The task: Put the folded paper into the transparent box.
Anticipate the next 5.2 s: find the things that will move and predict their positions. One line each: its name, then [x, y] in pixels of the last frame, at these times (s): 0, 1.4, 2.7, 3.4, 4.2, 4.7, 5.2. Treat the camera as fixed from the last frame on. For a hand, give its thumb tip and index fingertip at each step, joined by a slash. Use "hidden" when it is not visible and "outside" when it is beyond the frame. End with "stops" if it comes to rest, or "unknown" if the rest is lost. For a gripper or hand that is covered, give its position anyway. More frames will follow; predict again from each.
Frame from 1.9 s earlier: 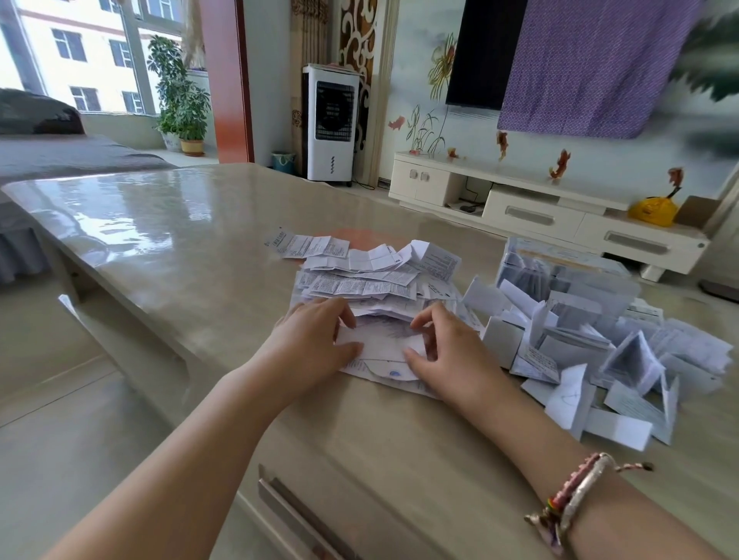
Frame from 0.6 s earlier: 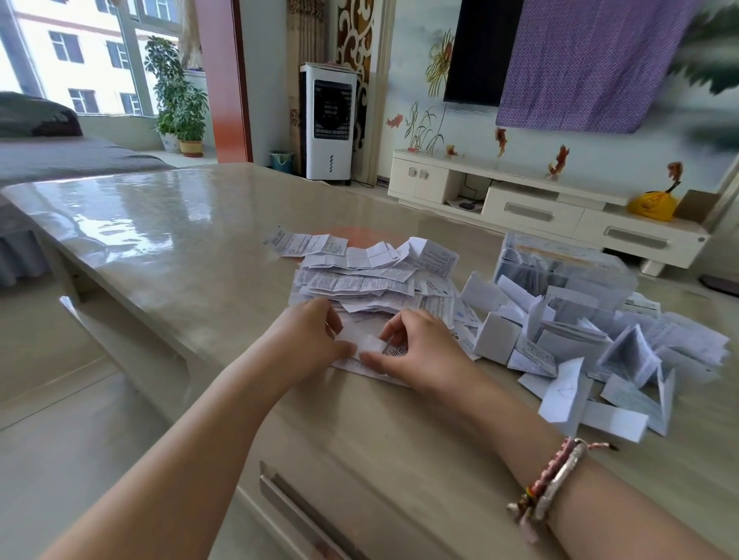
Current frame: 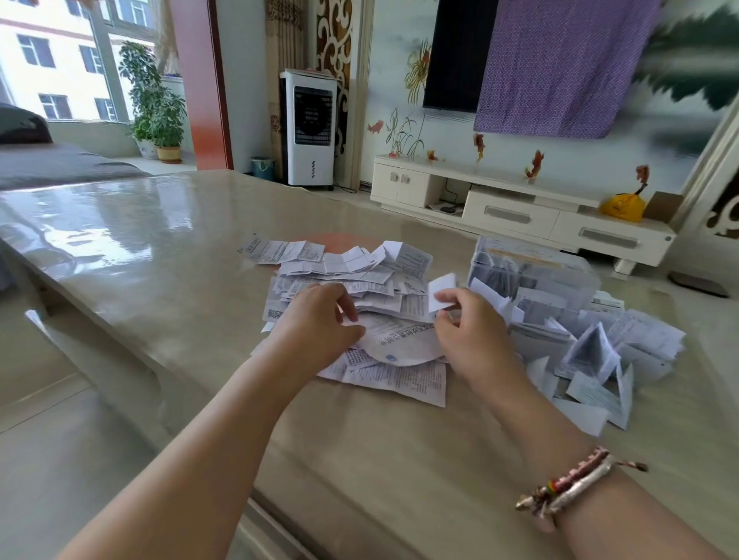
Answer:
thin white instruction leaflet: hidden [298, 267] [339, 319] [354, 322] [363, 341] [362, 351] [362, 344]
white leaflet with bold heading: hidden hidden [342, 297] [351, 312] [354, 355] stops
white leaflet with blank back: hidden hidden [342, 274] [352, 283] [352, 297] stops
left hand: [358, 321]/[351, 314] [273, 286]/[283, 289] [268, 341]/[330, 321] [330, 302]/[291, 342] [345, 343]/[355, 310] [362, 361]/[361, 337] [342, 333]/[323, 332]
right hand: [440, 306]/[433, 290] [318, 265]/[316, 256] [379, 339]/[379, 345] [385, 308]/[385, 337] [389, 332]/[400, 304] [383, 357]/[375, 345] [382, 332]/[395, 329]

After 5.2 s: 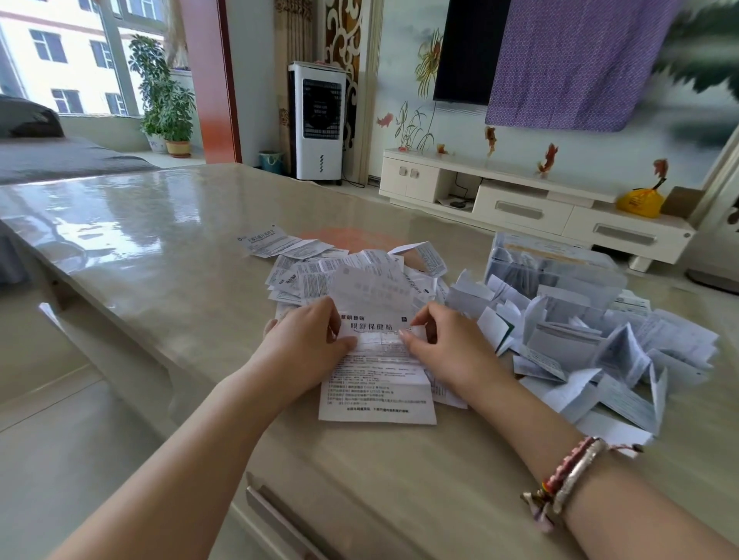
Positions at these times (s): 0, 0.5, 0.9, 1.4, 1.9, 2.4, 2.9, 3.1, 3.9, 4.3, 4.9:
thin white instruction leaflet: [379, 344] [387, 345] [398, 344] [381, 344] [409, 344] [468, 299] [470, 309] stops
white leaflet with bold heading: [376, 365] [376, 365] [376, 365] [376, 365] [386, 375] [372, 357] [358, 368] [366, 358] [369, 341] [372, 353] [383, 348]
left hand: [356, 332]/[336, 330] [375, 342]/[369, 327] [383, 343]/[387, 335] [382, 342]/[368, 314] [363, 333]/[364, 295] [343, 326]/[337, 295] [342, 332]/[340, 299] [351, 326]/[356, 304] [348, 333]/[329, 309] [349, 333]/[345, 317] [355, 331]/[348, 336]
right hand: [398, 331]/[411, 327] [404, 354]/[400, 331] [401, 338]/[403, 333] [384, 349]/[399, 310] [394, 355]/[383, 327] [433, 321]/[441, 290] [399, 370]/[376, 332] [398, 370]/[383, 351] [395, 338]/[427, 353] [376, 369]/[380, 349] [404, 334]/[406, 327]

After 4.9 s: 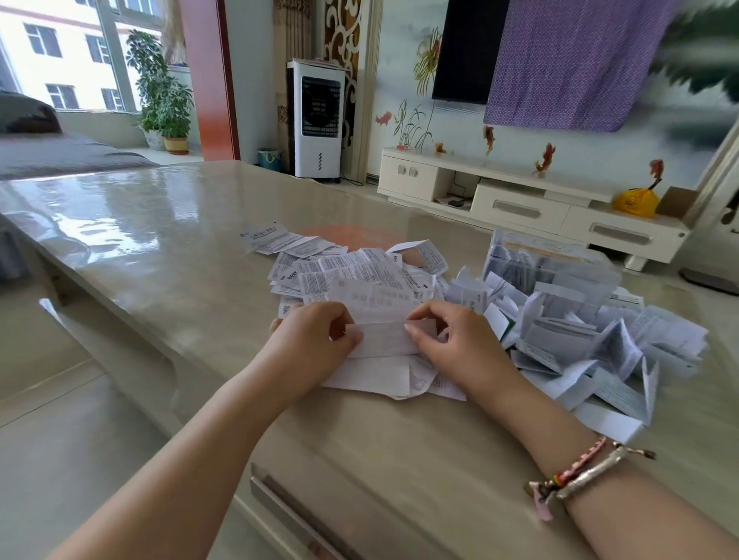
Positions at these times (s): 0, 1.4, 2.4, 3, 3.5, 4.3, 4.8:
white leaflet with bold heading: [387, 339] [384, 343] [457, 279] [464, 284] stops
left hand: [358, 325]/[351, 330] [374, 342]/[365, 327] [336, 303]/[344, 276] [334, 314]/[332, 292] [352, 321]/[337, 295] [356, 335]/[352, 329] [360, 343]/[361, 316]
right hand: [406, 329]/[407, 322] [386, 347]/[395, 333] [445, 315]/[430, 282] [381, 377]/[386, 310] [404, 351]/[384, 321] [403, 319]/[411, 293] [387, 352]/[389, 324]

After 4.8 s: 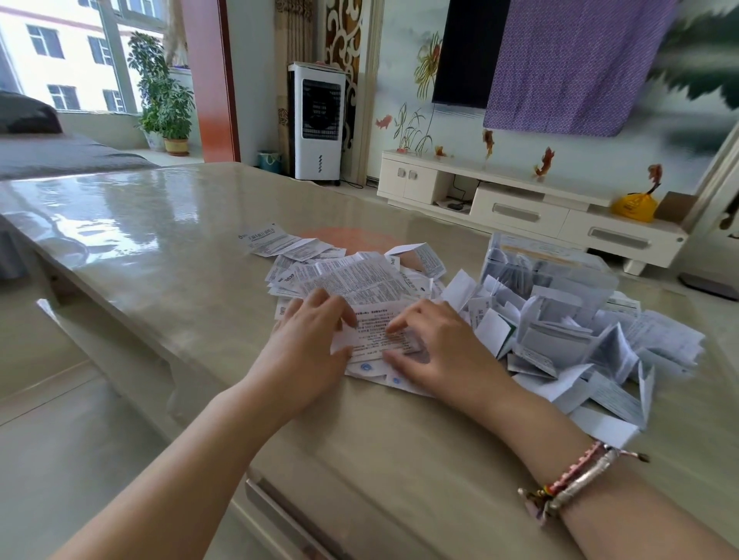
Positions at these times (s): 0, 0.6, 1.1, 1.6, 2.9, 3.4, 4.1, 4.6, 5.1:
white leaflet with blank back: [375, 331] [378, 340] [386, 342] [390, 347] [381, 318] [434, 259] [428, 274] stops
densely printed leaflet: [356, 282] [356, 282] [356, 282] [356, 282] [356, 282] [379, 279] [379, 323] [380, 328] [377, 340]
left hand: [357, 346]/[357, 319] [351, 338]/[348, 321] [374, 350]/[367, 342] [369, 346]/[375, 343] [372, 313]/[355, 293] [393, 301]/[378, 304] [349, 318]/[337, 315] [371, 318]/[342, 330] [362, 351]/[343, 323]
right hand: [383, 355]/[385, 327] [397, 335]/[412, 326] [401, 349]/[390, 332] [398, 353]/[389, 346] [393, 320]/[405, 299] [431, 304]/[425, 276] [379, 364]/[382, 319] [403, 348]/[393, 344] [388, 350]/[397, 291]

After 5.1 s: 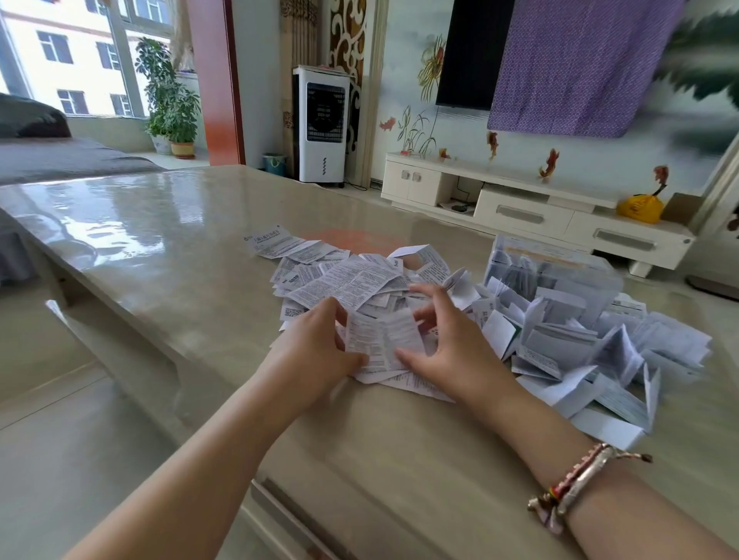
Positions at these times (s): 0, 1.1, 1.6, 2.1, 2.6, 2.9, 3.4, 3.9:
densely printed leaflet: [383, 341] [388, 346] [393, 351] [385, 348] [384, 354] [405, 350] [458, 262] hidden
densely printed leaflet: [350, 283] [350, 283] [350, 283] [350, 283] [350, 283] [350, 283] [360, 276] [376, 291]
left hand: [367, 352]/[348, 324] [369, 338]/[363, 320] [371, 345]/[370, 340] [386, 362]/[377, 342] [375, 358]/[375, 348] [383, 344]/[382, 338] [354, 293]/[353, 288] [351, 319]/[373, 313]
right hand: [393, 351]/[401, 293] [402, 343]/[402, 333] [403, 364]/[391, 343] [383, 345]/[390, 340] [385, 366]/[396, 355] [395, 353]/[413, 325] [447, 307]/[437, 264] [415, 326]/[402, 295]

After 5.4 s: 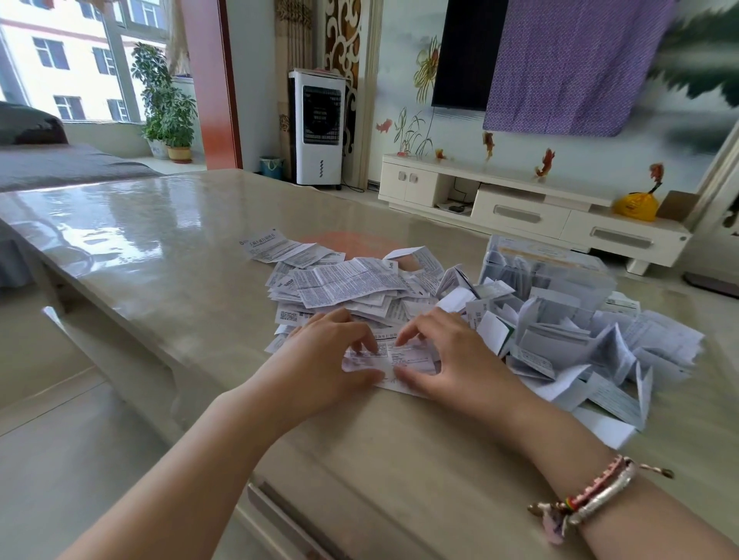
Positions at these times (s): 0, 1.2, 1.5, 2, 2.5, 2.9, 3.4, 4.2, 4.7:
densely printed leaflet: [388, 357] [393, 347] [389, 347] [399, 349] [382, 338] [372, 345] [383, 352] hidden hidden
left hand: [386, 371]/[382, 348] [369, 340]/[360, 351] [372, 347]/[364, 324] [385, 354]/[383, 345] [370, 362]/[373, 345] [369, 349]/[351, 336] [373, 351]/[364, 339] [352, 301]/[347, 312] [342, 311]/[348, 307]
right hand: [393, 365]/[398, 343] [417, 333]/[414, 336] [406, 346]/[412, 323] [398, 350]/[415, 338] [402, 325]/[392, 319] [374, 356]/[392, 342] [392, 355]/[397, 346] [415, 316]/[396, 296] [410, 322]/[389, 310]

